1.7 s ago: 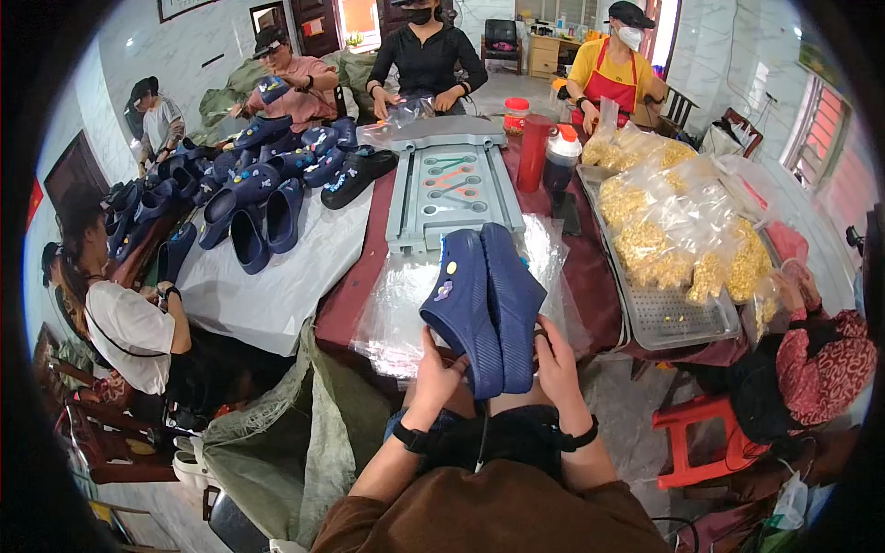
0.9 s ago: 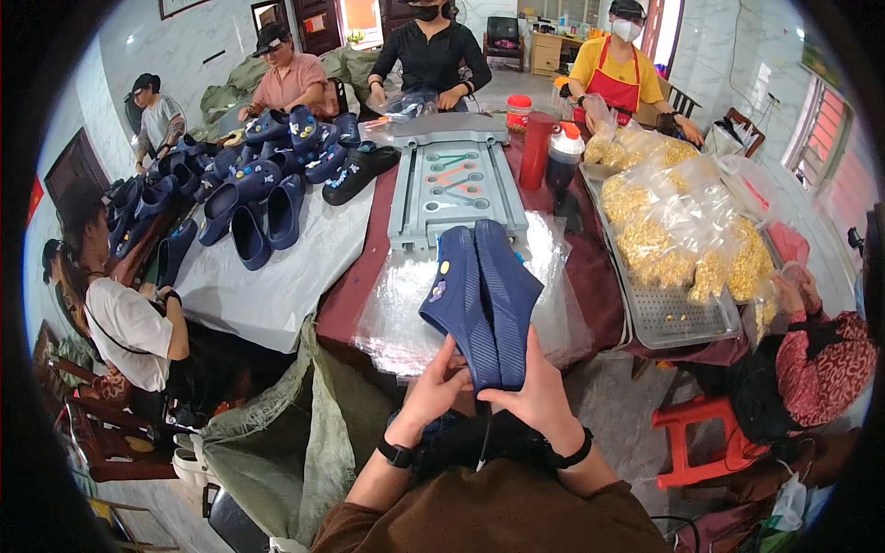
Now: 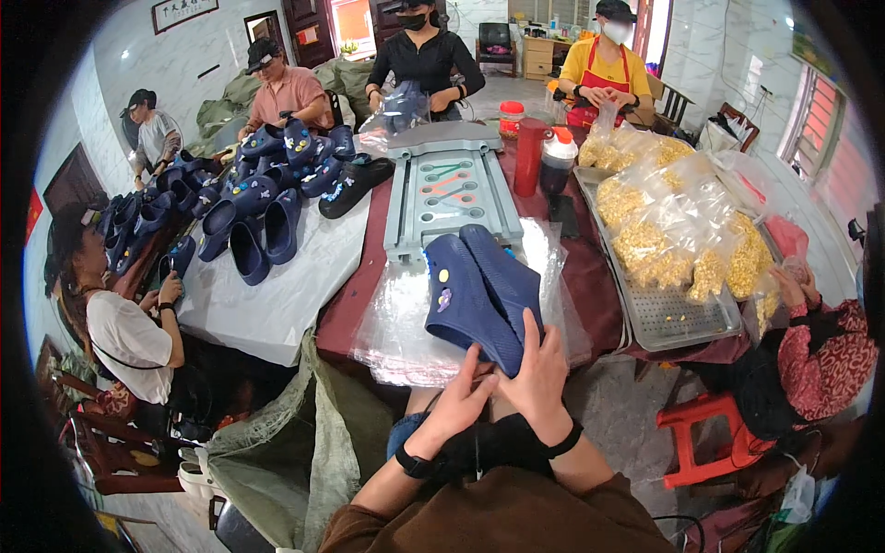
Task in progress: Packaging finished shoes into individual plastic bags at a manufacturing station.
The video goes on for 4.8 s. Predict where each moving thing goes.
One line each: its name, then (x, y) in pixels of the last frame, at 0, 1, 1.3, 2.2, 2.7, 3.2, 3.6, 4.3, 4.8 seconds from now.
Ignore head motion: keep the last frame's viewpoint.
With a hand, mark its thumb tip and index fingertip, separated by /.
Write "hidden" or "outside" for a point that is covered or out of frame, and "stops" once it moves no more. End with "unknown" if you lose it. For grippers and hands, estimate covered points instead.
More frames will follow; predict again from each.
pair of navy clogs with Alice charm: (481, 294) (556, 297) (564, 294) (497, 389) (508, 359) (527, 330) (512, 347) (502, 337) (493, 337)
clear plastic bag: (445, 324) (454, 326) (455, 335) (449, 279) (435, 283) (419, 290) (411, 298) (404, 274) (422, 294)
left hand: (495, 382)/(484, 343) (440, 336)/(446, 321) (458, 376)/(465, 362) (423, 311)/(418, 282) (415, 320)/(410, 283) (433, 339)/(427, 296) (415, 315)/(411, 287) (463, 346)/(452, 305) (493, 371)/(485, 325)
right hand: (498, 369)/(535, 312) (596, 359)/(600, 325) (600, 361)/(600, 328) (607, 421)/(590, 362) (596, 408)/(591, 356) (600, 397)/(595, 347) (582, 401)/(588, 352) (559, 400)/(570, 353) (547, 403)/(558, 358)

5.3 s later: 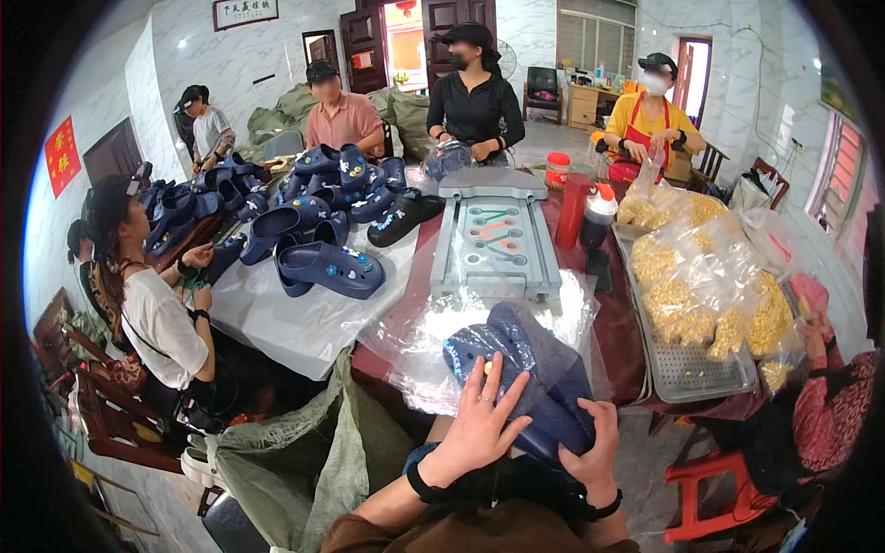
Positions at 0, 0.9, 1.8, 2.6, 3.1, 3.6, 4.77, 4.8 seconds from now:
pair of navy clogs with Alice charm: (526, 379) (528, 379) (527, 379) (515, 371) (518, 369) (530, 365) (524, 355) (521, 355)
clear plastic bag: (467, 332) (488, 333) (488, 335) (486, 331) (491, 329) (514, 339) (518, 345) (517, 346)
left hand: (526, 420)/(523, 373) (443, 393)/(430, 370) (466, 390)/(466, 384) (467, 378)/(476, 373) (471, 374)/(486, 370) (527, 403)/(525, 390) (519, 445)/(494, 384) (522, 448)/(491, 383)
right hand: (564, 444)/(581, 404) (563, 442)/(584, 404) (557, 440)/(581, 401) (539, 436)/(569, 396) (538, 438)/(570, 400) (551, 434)/(583, 400) (533, 422)/(572, 385) (526, 425)/(562, 384)

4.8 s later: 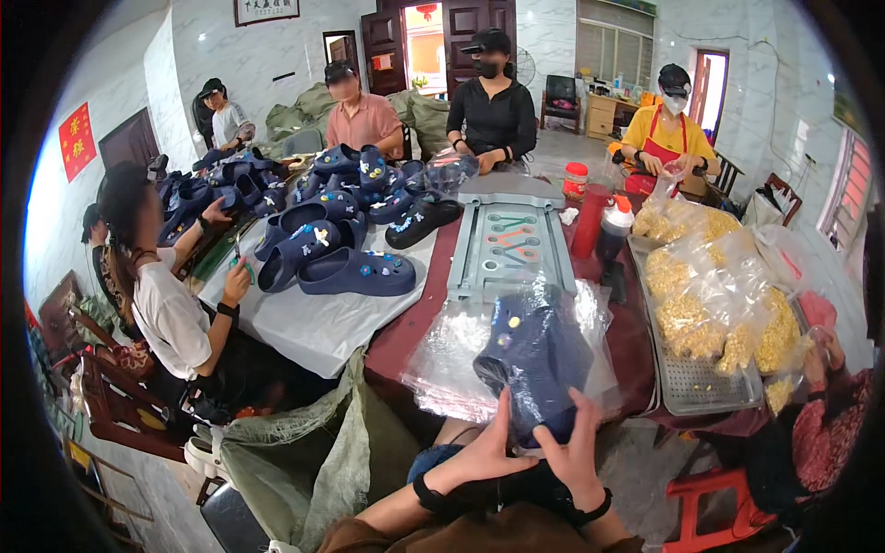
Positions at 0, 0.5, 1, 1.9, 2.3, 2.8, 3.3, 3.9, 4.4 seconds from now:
pair of navy clogs with Alice charm: (535, 362) (501, 358) (508, 356) (511, 345) (514, 346) (512, 347) (515, 349) (520, 354) (522, 351)
clear plastic bag: (532, 353) (505, 350) (508, 350) (514, 345) (517, 346) (517, 350) (516, 350) (521, 357) (524, 354)
left hand: (531, 454)/(505, 389) (498, 433)/(465, 383) (514, 447)/(476, 379) (510, 421)/(466, 367) (506, 427)/(467, 370) (487, 428)/(469, 388) (487, 429)/(472, 420) (487, 430)/(465, 426) (499, 438)/(485, 419)
right hand: (537, 431)/(574, 392) (529, 400)/(549, 361) (556, 397)/(566, 367) (503, 419)/(525, 374) (495, 418)/(513, 369) (558, 359)/(572, 335) (526, 430)/(565, 375) (528, 427)/(528, 417) (528, 436)/(540, 417)

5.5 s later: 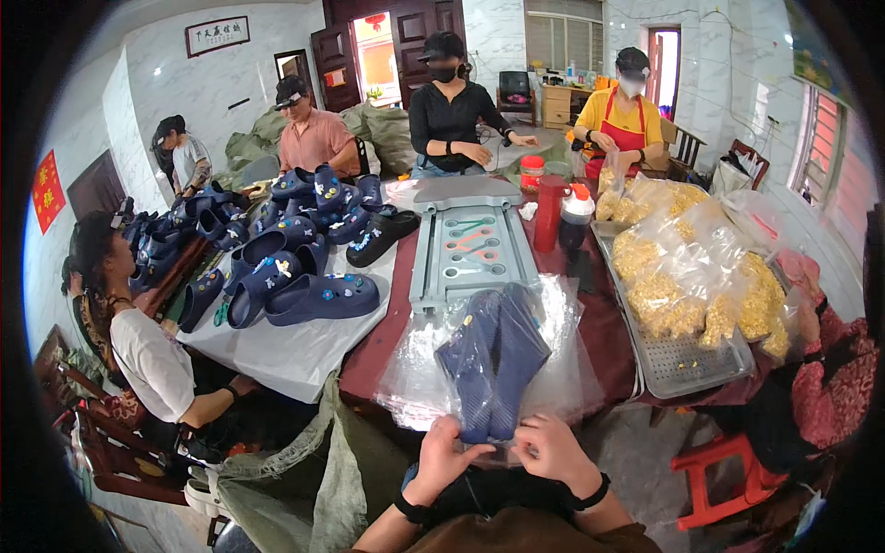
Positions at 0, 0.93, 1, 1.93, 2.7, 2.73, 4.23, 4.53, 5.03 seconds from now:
pair of navy clogs with Alice charm: (492, 359) (480, 363) (480, 362) (306, 389) (313, 500) (316, 500) hidden hidden hidden
clear plastic bag: (492, 359) (480, 363) (480, 362) (312, 384) (313, 500) (316, 500) hidden hidden hidden
pair of navy clogs with rabbit and flower charms: (297, 293) (297, 293) (297, 293) (297, 293) (297, 293) (297, 293) (302, 293) (302, 300) (310, 339)
left hand: (489, 446)/(460, 434) (496, 447)/(426, 393) (490, 443)/(425, 393) (278, 433)/(270, 404) (307, 503)/(287, 479) (312, 506)/(292, 481) (281, 307)/(246, 309) (277, 316)/(254, 307) (282, 347)/(271, 346)
right hand: (517, 449)/(527, 446) (472, 503)/(476, 437) (466, 503)/(474, 441) (514, 413)/(532, 388) (524, 411)/(536, 386) (524, 412)/(536, 387) (528, 421)/(540, 393) stops

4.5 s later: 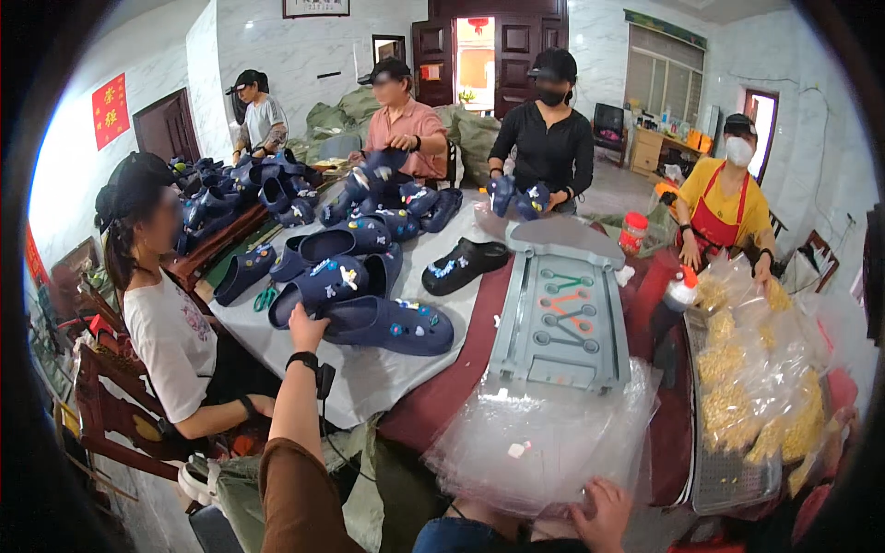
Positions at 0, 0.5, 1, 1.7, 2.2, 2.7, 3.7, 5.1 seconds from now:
pair of navy clogs with rabbit and flower charms: (359, 307) (361, 356) (470, 337) (541, 407) (550, 451) (559, 459) (565, 440) (593, 448)
left hand: (328, 318)/(303, 301) (326, 357)/(313, 351) (402, 390)/(413, 389) (506, 426)/(502, 411) (533, 476)/(505, 461) (526, 479)/(517, 467) (558, 481)/(552, 459) (561, 499)/(567, 479)
right hand: (572, 508)/(590, 486) (567, 507)/(586, 485) (566, 511)/(584, 490) (550, 471)/(575, 453) (589, 473)/(631, 452) (611, 476)/(647, 446) (589, 475)/(599, 457) (584, 509)/(633, 463)

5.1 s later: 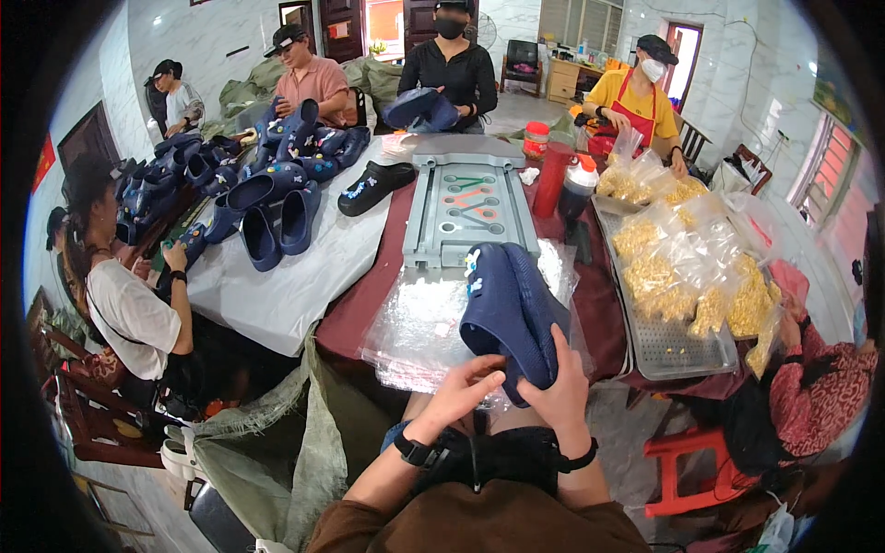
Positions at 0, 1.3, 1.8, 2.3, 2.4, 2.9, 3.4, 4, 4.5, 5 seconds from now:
pair of navy clogs with rabbit and flower charms: (514, 318) (552, 321) (548, 324) (557, 322) (560, 323) (570, 321) (579, 320) (503, 408) (519, 386) (523, 371)
clear plastic bag: (459, 339) (459, 339) (459, 339) (477, 345) (482, 347) (514, 360) (612, 383) (486, 304) (474, 306) (512, 342)
left hand: (496, 372)/(500, 357) (460, 384)/(457, 344) (460, 381)/(457, 343) (442, 349)/(450, 338) (444, 346)/(448, 339) (465, 370)/(467, 365) (419, 367)/(427, 357) (436, 333)/(438, 323) (422, 321)/(429, 311) (443, 346)/(452, 315)
right hand: (523, 382)/(558, 327) (552, 389)/(593, 342) (547, 391)/(591, 342) (561, 380)/(599, 338) (567, 380)/(603, 338) (579, 378)/(611, 339) (599, 379)/(623, 343) (597, 449)/(583, 386) (595, 446)/(585, 380) (596, 428)/(585, 370)

